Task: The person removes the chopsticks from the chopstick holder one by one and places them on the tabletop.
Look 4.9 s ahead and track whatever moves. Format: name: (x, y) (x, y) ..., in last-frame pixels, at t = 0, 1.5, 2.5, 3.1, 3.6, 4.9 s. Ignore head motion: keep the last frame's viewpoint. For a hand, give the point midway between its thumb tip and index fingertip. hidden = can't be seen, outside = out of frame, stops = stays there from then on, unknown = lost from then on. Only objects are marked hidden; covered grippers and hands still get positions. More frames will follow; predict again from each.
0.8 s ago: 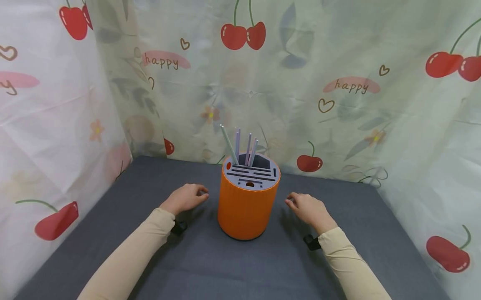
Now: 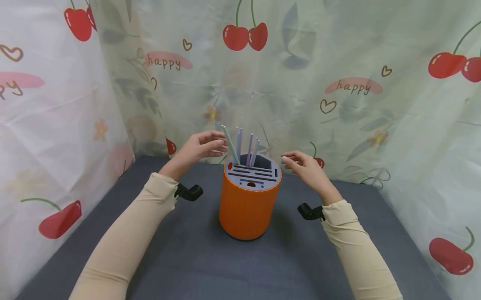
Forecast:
pale green chopstick: (232, 146) (232, 147) (173, 93) (204, 205) (205, 215) (207, 217)
left hand: (226, 142) (234, 152) (173, 78) (209, 181) (212, 194) (215, 178)
right hand: (280, 158) (269, 164) stops

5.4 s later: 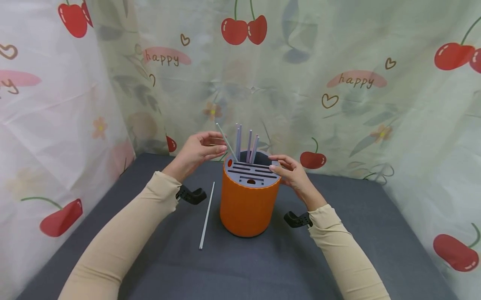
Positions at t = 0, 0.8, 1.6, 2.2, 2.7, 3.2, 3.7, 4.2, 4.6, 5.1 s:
pale green chopstick: (227, 142) (220, 119) (200, 191) (200, 212) stops
light blue chopstick: (240, 143) (240, 143) (240, 143) (240, 143) (240, 143) (240, 143) (240, 143) (240, 143) (239, 143) (230, 120)
left hand: (226, 143) (219, 115) (205, 169) (208, 193) (209, 194) (209, 194) (214, 154) (237, 142) (239, 146) (229, 106)

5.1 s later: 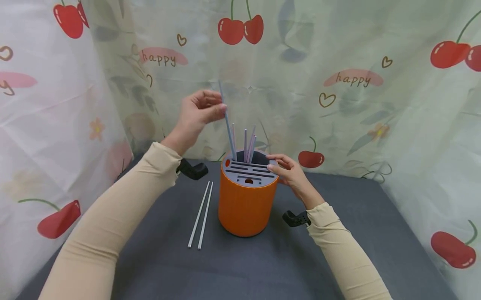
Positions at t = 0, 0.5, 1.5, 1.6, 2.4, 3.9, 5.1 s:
light blue chopstick: (227, 120) (191, 147) (191, 218) stops
pink chopstick: (234, 140) (234, 140) (234, 140) (234, 140) (234, 140) (234, 142) (181, 176)
left hand: (225, 105) (192, 115) (202, 189) (202, 190) (202, 191) (236, 140) (184, 142)

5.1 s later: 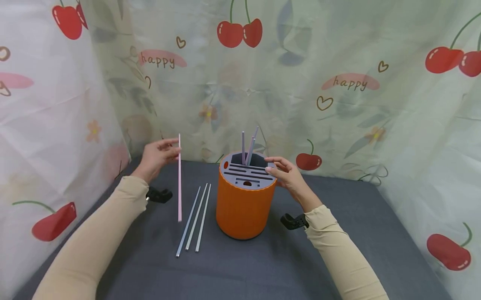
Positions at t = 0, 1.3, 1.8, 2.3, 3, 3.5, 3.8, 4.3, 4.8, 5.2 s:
pink chopstick: (180, 178) (177, 221) stops
purple chopstick: (243, 148) (243, 148) (243, 148) (243, 148) (243, 148) (243, 148) (243, 147) (235, 126) (182, 111) (172, 181)
left hand: (182, 144) (191, 192) (191, 192) (191, 192) (207, 147) (241, 151) (244, 155) (236, 127) (180, 96) (177, 160)

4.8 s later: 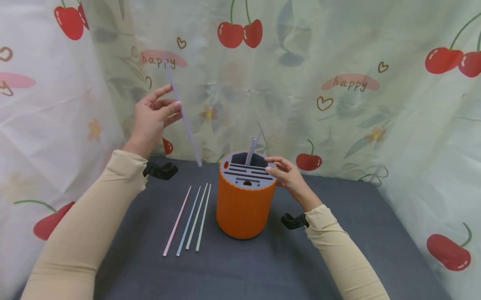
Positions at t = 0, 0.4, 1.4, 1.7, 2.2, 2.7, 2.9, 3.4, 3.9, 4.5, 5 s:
purple chopstick: (183, 112) (172, 181) (163, 216) stops
pink chopstick: (250, 151) (250, 151) (250, 151) (250, 151) (250, 151) (250, 151) (250, 151) (250, 151) (250, 151) (245, 144) (189, 111)
left hand: (180, 96) (178, 160) (176, 196) (176, 196) (176, 196) (189, 150) (208, 133) (247, 147) (250, 154) (247, 139) (189, 84)

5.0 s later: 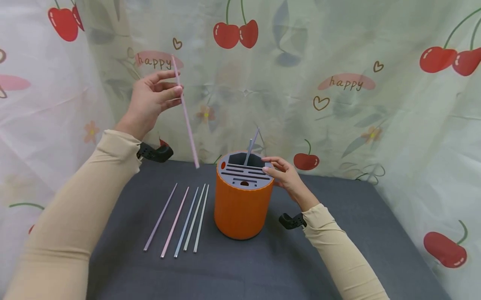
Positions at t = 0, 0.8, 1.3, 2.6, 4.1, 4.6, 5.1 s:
pink chopstick: (185, 112) (165, 212) (167, 220) stops
light blue chopstick: (249, 152) (249, 152) (249, 152) (249, 152) (249, 151) (206, 96) (181, 170)
left hand: (185, 85) (178, 184) (182, 194) (183, 190) (249, 153) (197, 73) (182, 138)

